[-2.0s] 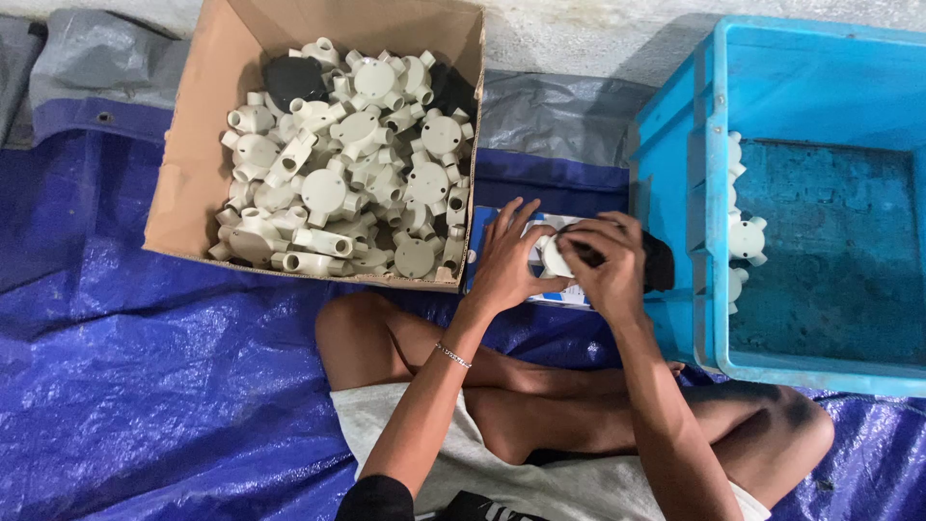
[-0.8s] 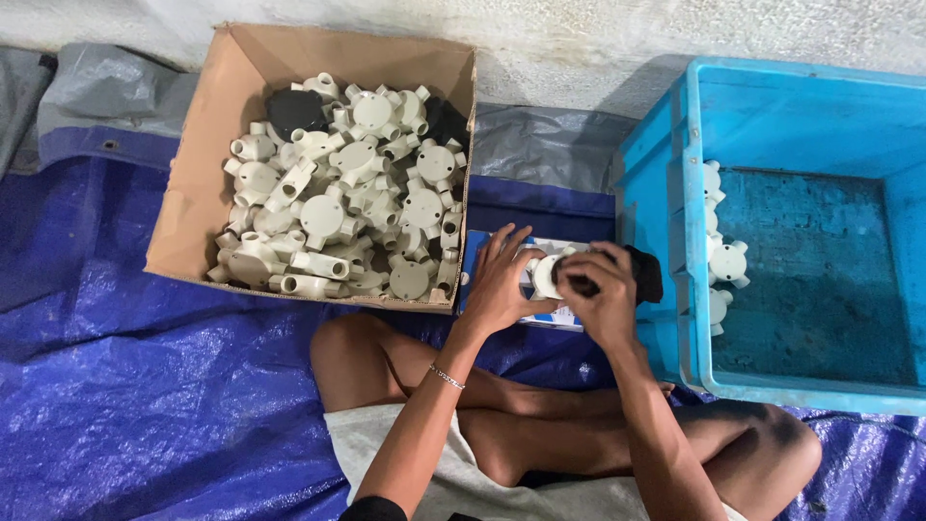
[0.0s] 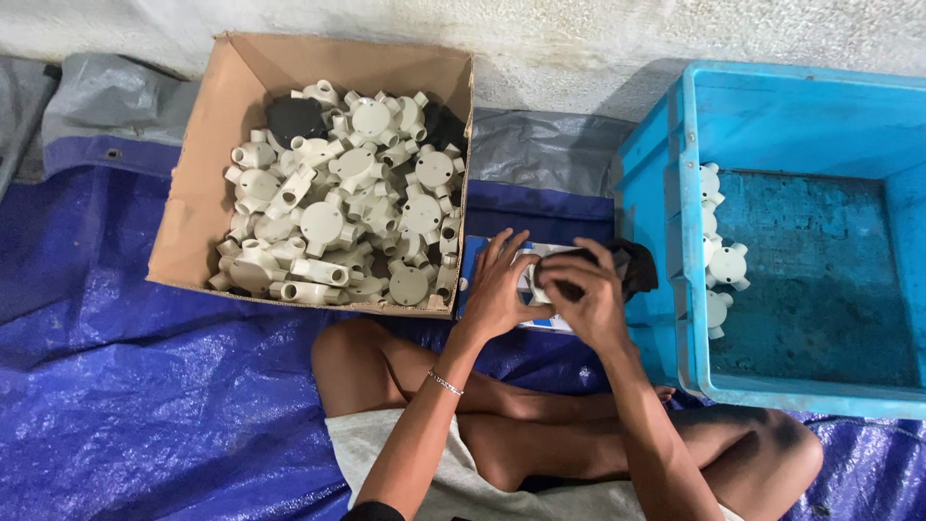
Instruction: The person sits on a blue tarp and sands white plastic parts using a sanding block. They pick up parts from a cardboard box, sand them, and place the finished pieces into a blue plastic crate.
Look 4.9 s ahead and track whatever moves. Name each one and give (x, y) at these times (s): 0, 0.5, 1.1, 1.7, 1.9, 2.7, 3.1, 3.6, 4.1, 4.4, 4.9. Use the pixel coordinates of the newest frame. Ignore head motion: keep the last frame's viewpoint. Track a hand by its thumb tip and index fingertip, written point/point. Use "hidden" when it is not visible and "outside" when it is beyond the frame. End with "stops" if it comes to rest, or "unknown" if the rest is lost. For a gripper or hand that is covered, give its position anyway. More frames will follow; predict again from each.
white plastic junction box: (544, 279) (546, 280) (547, 283) (548, 260) (552, 268) (544, 266) (549, 260) (535, 261) (542, 255) (534, 263) (543, 253)
left hand: (553, 314)/(539, 265) (554, 314)/(538, 265) (556, 314)/(539, 264) (542, 285)/(517, 222) (542, 287)/(541, 260) (550, 285)/(541, 261) (548, 278)/(541, 257) stops
right hand: (543, 283)/(540, 282) (552, 303)/(551, 299) (568, 271)/(569, 265) (627, 246)/(619, 236) (631, 238)/(621, 227) (550, 276)/(541, 251) (551, 288)/(544, 260) (542, 272)/(536, 245) (549, 285)/(542, 261) (536, 254)/(534, 239) (549, 289)/(545, 264)

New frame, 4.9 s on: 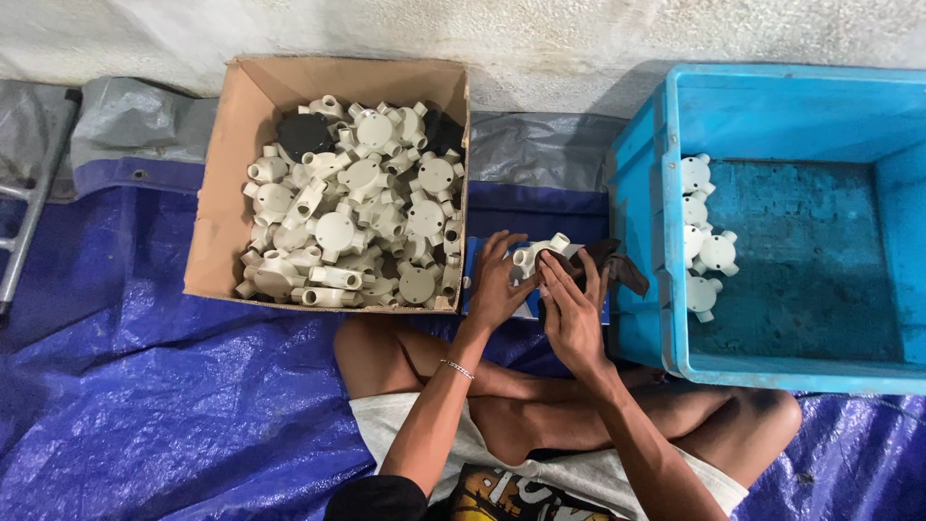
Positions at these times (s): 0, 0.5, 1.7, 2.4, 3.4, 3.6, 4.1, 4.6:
white plastic junction box: (538, 253) (531, 265) (544, 264) (541, 263) (523, 270) (525, 265) (537, 260) (538, 262)
dark folded sandpaper: (596, 268) (610, 269) (596, 290) (581, 283) (568, 262) (574, 268) (581, 278) (585, 274)
left hand: (539, 277)/(532, 259) (544, 279)/(530, 264) (551, 283)/(522, 230) (545, 280)/(531, 260) (537, 280)/(529, 263) (540, 281)/(529, 263) (547, 275)/(527, 257) (548, 284)/(527, 234)
right hand: (543, 288)/(539, 266) (533, 257)/(532, 249) (555, 280)/(567, 256) (595, 264)/(604, 242) (542, 280)/(535, 262) (546, 295)/(538, 271) (578, 297)/(571, 280) (553, 280)/(562, 254)

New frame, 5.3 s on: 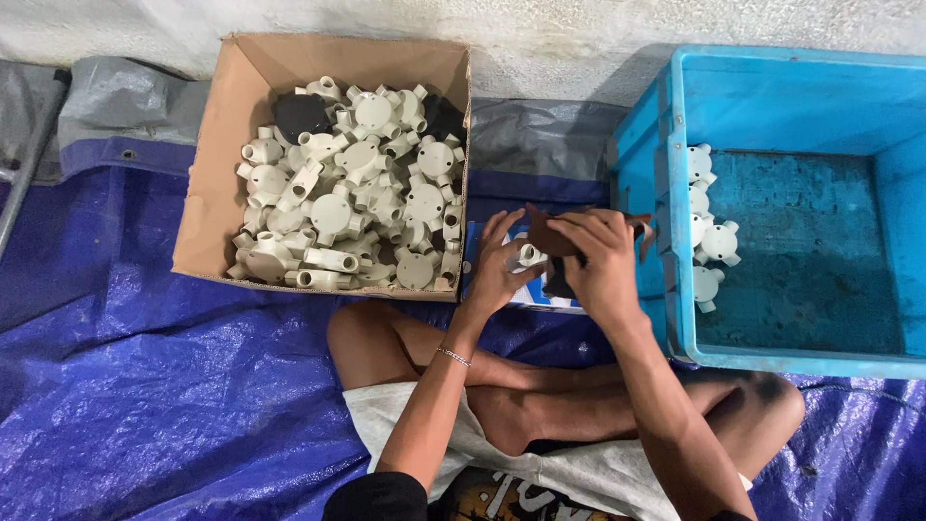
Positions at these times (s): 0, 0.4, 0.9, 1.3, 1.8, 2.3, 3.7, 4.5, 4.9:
white plastic junction box: (532, 255) (528, 254) (533, 244) (533, 235) (538, 246) (537, 255) (621, 235) (718, 267) (707, 282)
dark folded sandpaper: (564, 240) (559, 245) (564, 257) (581, 256) (582, 247) (585, 229) (542, 274) stops
left hand: (544, 267)/(535, 248) (540, 269)/(538, 248) (538, 261)/(533, 249) (539, 250)/(524, 224) (547, 268)/(529, 222) (548, 267)/(534, 245) (632, 249)/(611, 236) (721, 279)/(722, 273) (734, 231)/(750, 225)
right hand: (563, 244)/(547, 227) (536, 281)/(538, 243) (561, 295)/(551, 270) (590, 279)/(590, 267) (562, 265)/(568, 235) (584, 244)/(591, 188) (610, 300)/(672, 242) (725, 275)/(715, 255) (749, 230)/(735, 183)

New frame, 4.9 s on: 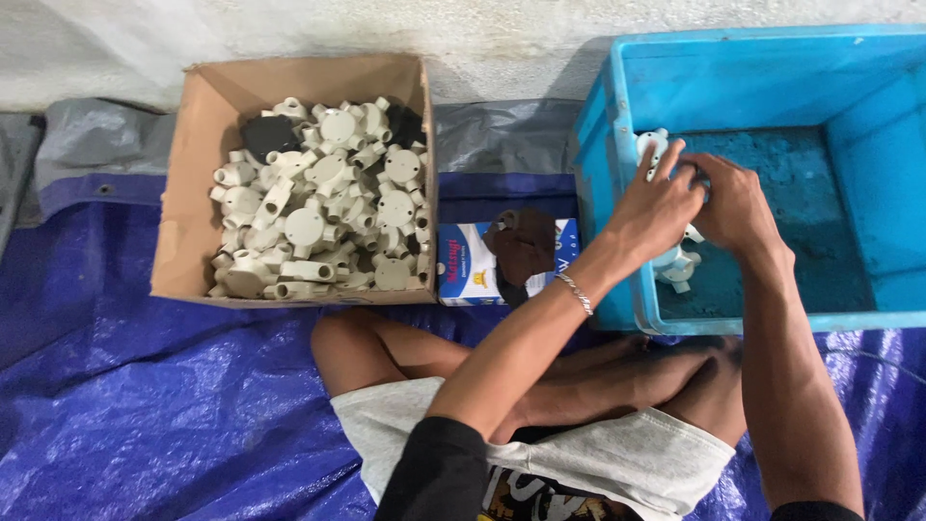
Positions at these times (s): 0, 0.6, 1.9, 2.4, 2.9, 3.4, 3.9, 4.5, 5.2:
white plastic junction box: hidden hidden hidden hidden hidden hidden hidden (391, 196) (460, 226)
left hand: (681, 202)/(694, 195) (415, 157)/(421, 155) (352, 161)/(348, 161) (349, 188)/(351, 187) (364, 165)/(363, 168) (369, 189)/(364, 178) (389, 204)/(383, 205) (389, 190)/(390, 209) (476, 239)/(456, 203)
right hand: (695, 200)/(677, 157) (420, 167)/(414, 149) (324, 138)/(354, 140) (351, 189)/(346, 189) (384, 206)/(384, 200) (384, 166)/(400, 154) (394, 206)/(407, 193) (392, 220)/(388, 196) (467, 219)/(457, 205)

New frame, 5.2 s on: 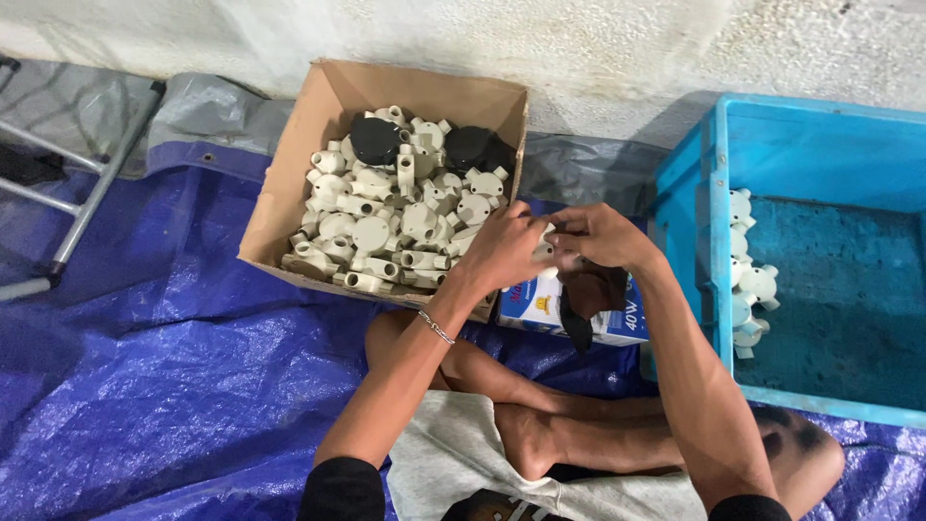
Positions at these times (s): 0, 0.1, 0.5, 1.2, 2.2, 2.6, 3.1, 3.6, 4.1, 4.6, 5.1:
dark folded sandpaper: (590, 294) (590, 294) (590, 294) (607, 293) (605, 276) (626, 260) (607, 285) (592, 267) (619, 262) (587, 282) (589, 276)
white plastic junction box: (546, 246) (552, 258) (569, 278) (569, 271) (570, 277) (582, 282) (571, 279) (565, 276) (575, 288) (561, 293) (560, 288)
left hand: (563, 262)/(546, 224) (573, 291)/(559, 229) (578, 303)/(573, 244) (586, 297)/(554, 251) (596, 303)/(563, 257) (607, 314)/(580, 261) (578, 280)/(580, 265) (578, 292)/(580, 294) (585, 310)/(575, 269) (583, 306)/(564, 264) (582, 304)/(563, 263)
right hand: (554, 241)/(544, 225) (559, 244)/(553, 230) (577, 268)/(575, 245) (618, 276)/(617, 267) (594, 283)/(600, 258) (633, 264)/(639, 233) (609, 276)/(612, 271) (564, 286)/(590, 241) (613, 268)/(615, 248) (570, 284)/(571, 264) (572, 290)/(578, 269)

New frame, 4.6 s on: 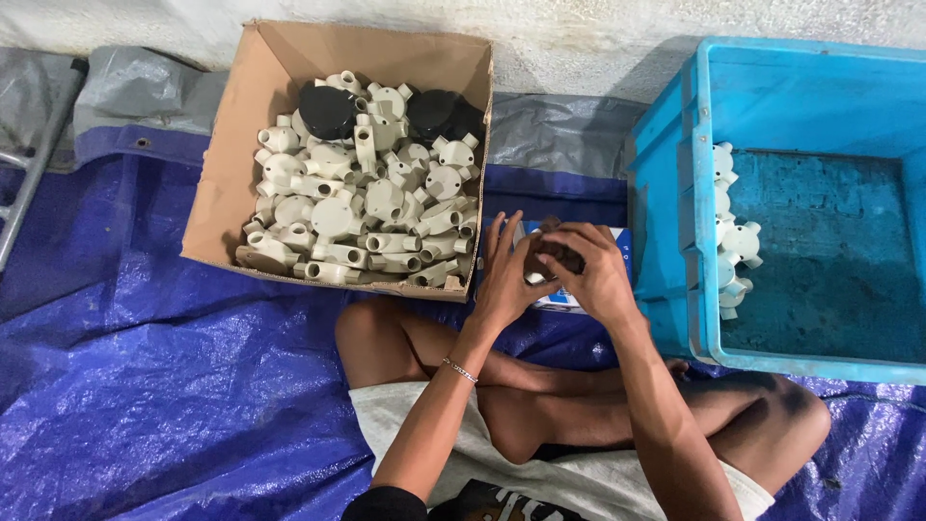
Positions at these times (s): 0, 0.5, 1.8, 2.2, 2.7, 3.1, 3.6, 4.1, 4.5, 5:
dark folded sandpaper: (563, 258) (566, 251) (574, 245) (577, 245) (564, 249) (576, 244) (564, 246) (563, 250) stops
right hand: (546, 260)/(546, 239) (549, 267)/(554, 244) (561, 262)/(565, 228) (562, 256)/(566, 234) (552, 270)/(558, 237) (568, 253)/(572, 236) (555, 261)/(554, 247) (554, 273)/(552, 257) (554, 278)/(555, 260) (557, 278)/(561, 262)

